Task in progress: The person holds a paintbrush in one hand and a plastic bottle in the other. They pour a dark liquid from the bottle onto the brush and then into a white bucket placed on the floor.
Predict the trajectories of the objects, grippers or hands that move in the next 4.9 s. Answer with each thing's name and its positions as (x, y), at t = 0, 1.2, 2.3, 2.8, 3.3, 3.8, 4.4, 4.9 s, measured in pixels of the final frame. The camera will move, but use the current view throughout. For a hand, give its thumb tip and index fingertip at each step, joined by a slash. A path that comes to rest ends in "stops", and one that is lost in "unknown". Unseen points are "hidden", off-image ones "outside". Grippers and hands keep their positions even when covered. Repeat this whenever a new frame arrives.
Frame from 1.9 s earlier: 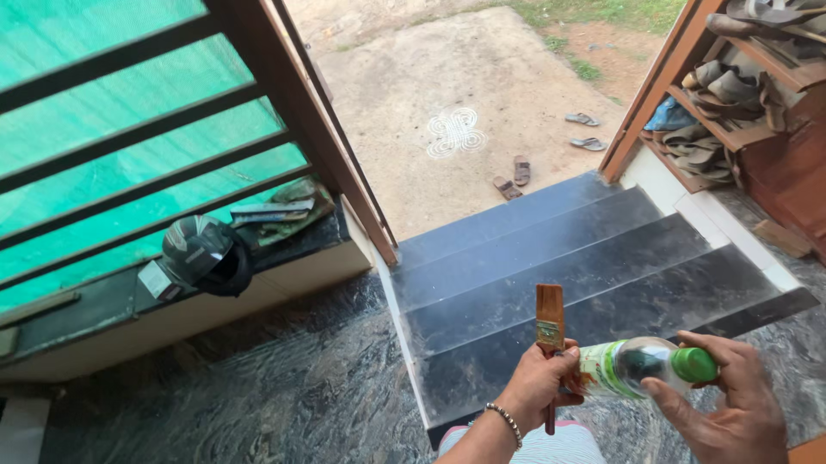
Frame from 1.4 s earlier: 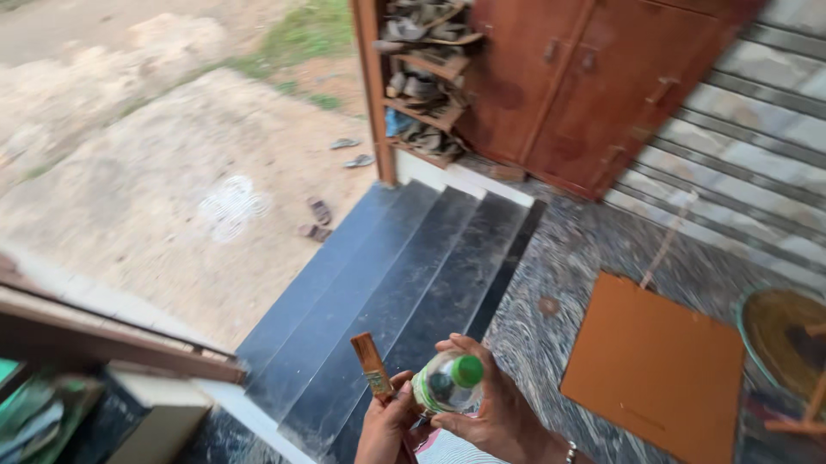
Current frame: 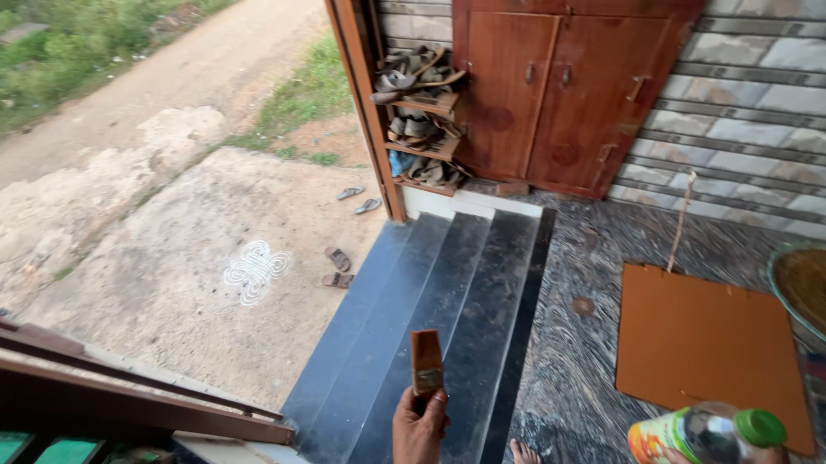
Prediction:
paintbrush with red handle: (427, 384) (433, 407) outside outside (310, 433) (388, 448) outside outside
plastic bottle with green cap: (700, 438) outside outside outside outside outside outside outside
left hand: (441, 392)/(439, 388) (445, 416)/(446, 407) outside outside (309, 433)/(322, 433) (389, 457)/(400, 449) outside outside
right hand: (668, 435)/(704, 397) outside outside outside outside outside outside outside

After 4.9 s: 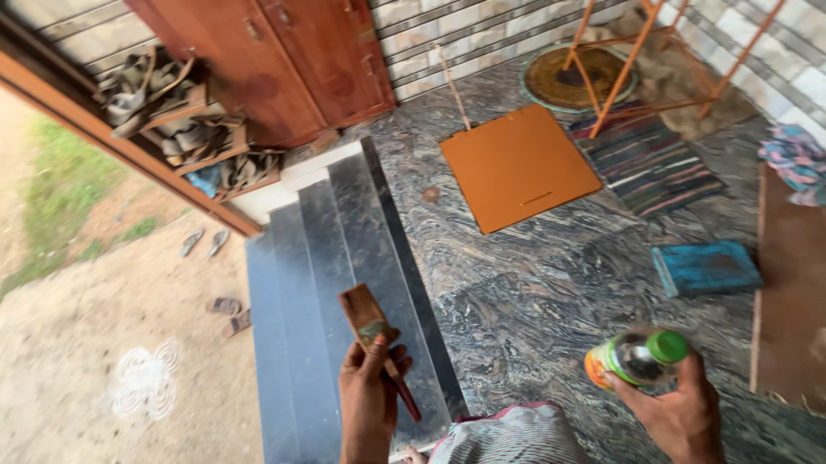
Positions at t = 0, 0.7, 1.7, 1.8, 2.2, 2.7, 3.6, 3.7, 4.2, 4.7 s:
paintbrush with red handle: (378, 342) (323, 349) (297, 387) (300, 388) (321, 400) (295, 408) (384, 357) (400, 342) (468, 261) (472, 203)
plastic bottle with green cap: (632, 360) (552, 353) (458, 415) (438, 416) (377, 427) (340, 434) (422, 391) (436, 377) (511, 289) (564, 244)
left hand: (378, 340)/(381, 330) (326, 348)/(331, 336) (311, 396)/(313, 376) (316, 407)/(316, 376) (339, 431)/(333, 394) (323, 424)/(309, 394) (414, 374)/(396, 346) (432, 358)/(413, 331) (495, 273)/(477, 248) (484, 205)/(475, 199)
right hand: (613, 382)/(656, 337) (533, 380)/(566, 333) (437, 439)/(475, 395) (420, 441)/(460, 391) (373, 439)/(412, 369) (334, 459)/(363, 380) (411, 416)/(436, 350) (428, 396)/(447, 339) (503, 315)/(521, 263) (546, 247)/(571, 216)

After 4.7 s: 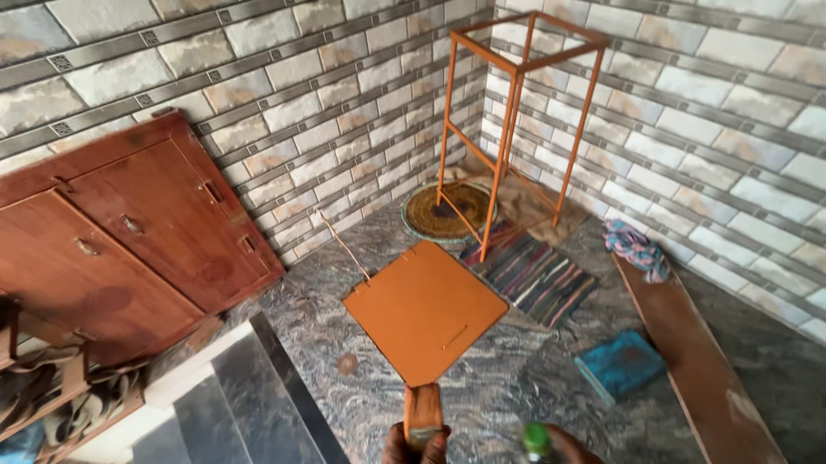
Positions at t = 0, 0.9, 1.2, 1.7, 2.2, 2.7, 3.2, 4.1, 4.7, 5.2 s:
paintbrush with red handle: (423, 430) (395, 268) (403, 258) (432, 254) (475, 274) (499, 264) (483, 219) (472, 213) (491, 217) (482, 227)
plastic bottle with green cap: (538, 451) (461, 283) (469, 269) (498, 277) (554, 304) (581, 324) (575, 274) (551, 224) (554, 236) (555, 252)
left hand: (439, 432)/(424, 421) (395, 265)/(397, 255) (406, 253)/(410, 250) (433, 243)/(440, 251) (491, 283)/(486, 267) (512, 263)/(510, 262) (493, 212)/(495, 218) (478, 195)/(487, 206) (505, 217)/(502, 221) (496, 220)/(494, 224)
right hand: (523, 463)/(530, 409) (452, 306)/(466, 251) (458, 296)/(469, 230) (483, 292)/(497, 241) (543, 317)/(571, 272) (583, 328)/(598, 295) (560, 295)/(586, 239) (531, 246)/(561, 177) (530, 256)/(561, 189) (532, 268)/(562, 207)

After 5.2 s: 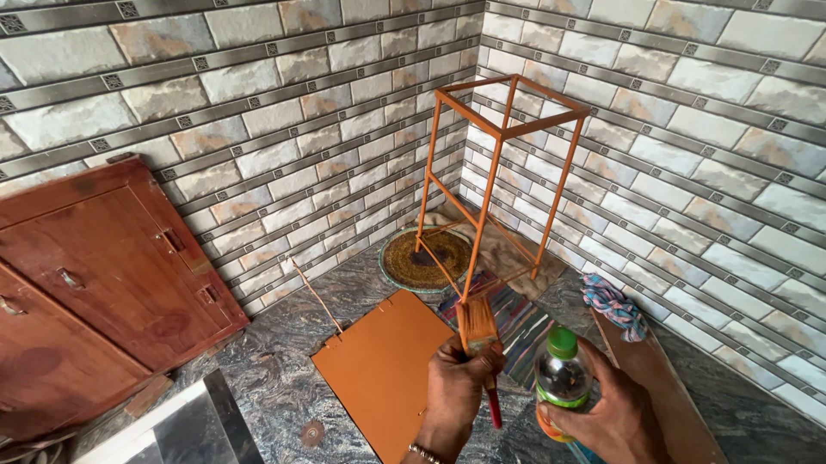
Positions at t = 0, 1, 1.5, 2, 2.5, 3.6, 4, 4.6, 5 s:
paintbrush with red handle: (483, 351) (450, 377) (457, 362) (455, 343) (391, 283) (422, 345) (420, 356) stops
plastic bottle with green cap: (563, 384) (548, 416) (547, 406) (534, 364) (498, 326) (488, 366) (492, 381) (494, 391) (485, 396)
left hand: (498, 344)/(496, 347) (443, 367)/(457, 362) (442, 358)/(463, 353) (451, 357)/(452, 352) (401, 277)/(388, 268) (425, 342)/(427, 341) (428, 358)/(424, 365) (433, 365)/(435, 353) (435, 368)/(434, 351)
right hand: (539, 403)/(567, 331) (529, 437)/(552, 363) (529, 420)/(550, 346) (523, 395)/(546, 327) (483, 353)/(505, 277) (477, 403)/(489, 323) (482, 414)/(488, 333) (483, 422)/(485, 344) (471, 430)/(480, 347)

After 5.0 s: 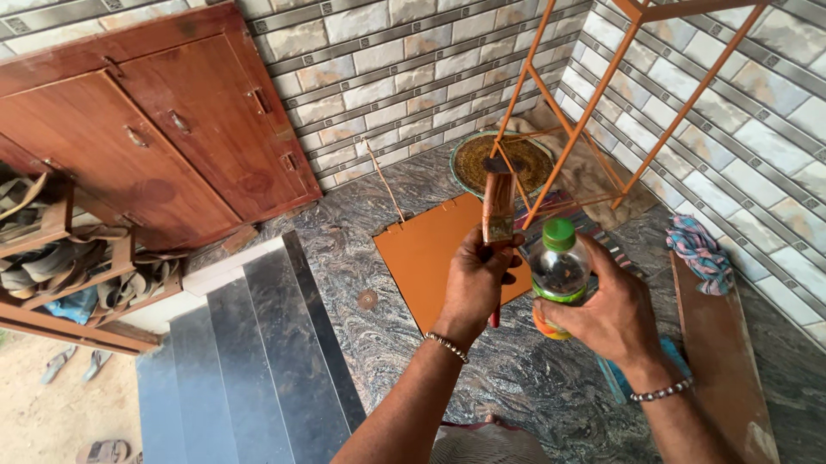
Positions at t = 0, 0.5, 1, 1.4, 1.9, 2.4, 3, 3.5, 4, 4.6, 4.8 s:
paintbrush with red handle: (498, 236) (449, 241) (462, 252) (453, 262) (451, 266) (457, 264) (452, 285) (493, 326) (560, 371) (570, 381) (578, 376)
plastic bottle with green cap: (559, 278) (566, 294) (566, 293) (526, 286) (517, 291) (516, 306) (534, 338) (564, 356) (627, 398) (637, 417) (654, 414)
left hand: (509, 246)/(511, 230) (455, 246)/(458, 240) (463, 265)/(471, 260) (449, 267)/(461, 274) (438, 262)/(463, 281) (456, 265)/(479, 282) (446, 293)/(470, 298) (497, 340)/(507, 341) (556, 381)/(572, 387) (577, 406)/(586, 395) (578, 395)/(590, 393)
right hand: (536, 307)/(566, 230) (548, 319)/(573, 256) (548, 316)/(576, 261) (510, 310)/(537, 250) (499, 314)/(523, 253) (499, 328)/(524, 272) (517, 357)/(543, 302) (541, 375)/(572, 314) (607, 421)/(643, 353) (630, 454)/(643, 377) (658, 441)/(657, 370)

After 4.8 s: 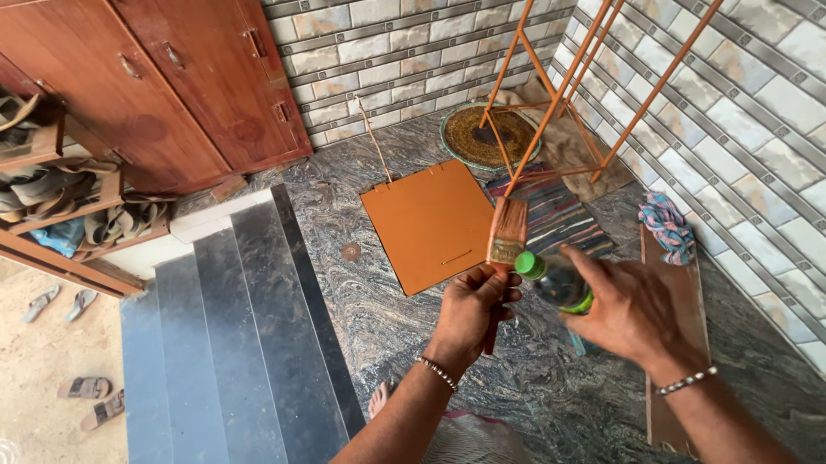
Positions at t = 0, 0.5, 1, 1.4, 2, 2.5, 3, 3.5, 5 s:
paintbrush with red handle: (503, 258) (506, 223) (487, 196) (480, 193) (486, 190) (489, 185) (494, 185) stops
plastic bottle with green cap: (561, 286) (590, 209) (569, 167) (560, 160) (576, 134) (582, 119) (590, 113) stops
left hand: (501, 272)/(512, 273) (505, 241)/(504, 244) (488, 214)/(485, 218) (483, 208)/(482, 214) (483, 206)/(485, 211) (486, 199)/(490, 205) (490, 200)/(494, 203) (490, 200)/(494, 203) (470, 167)/(531, 210)
right hand: (563, 310)/(566, 247) (601, 244)/(587, 171) (585, 209)/(568, 128) (576, 200)/(555, 119) (589, 180)/(568, 99) (594, 167)/(578, 81) (613, 152)/(580, 76) (628, 151)/(583, 80) (624, 148)/(579, 81)

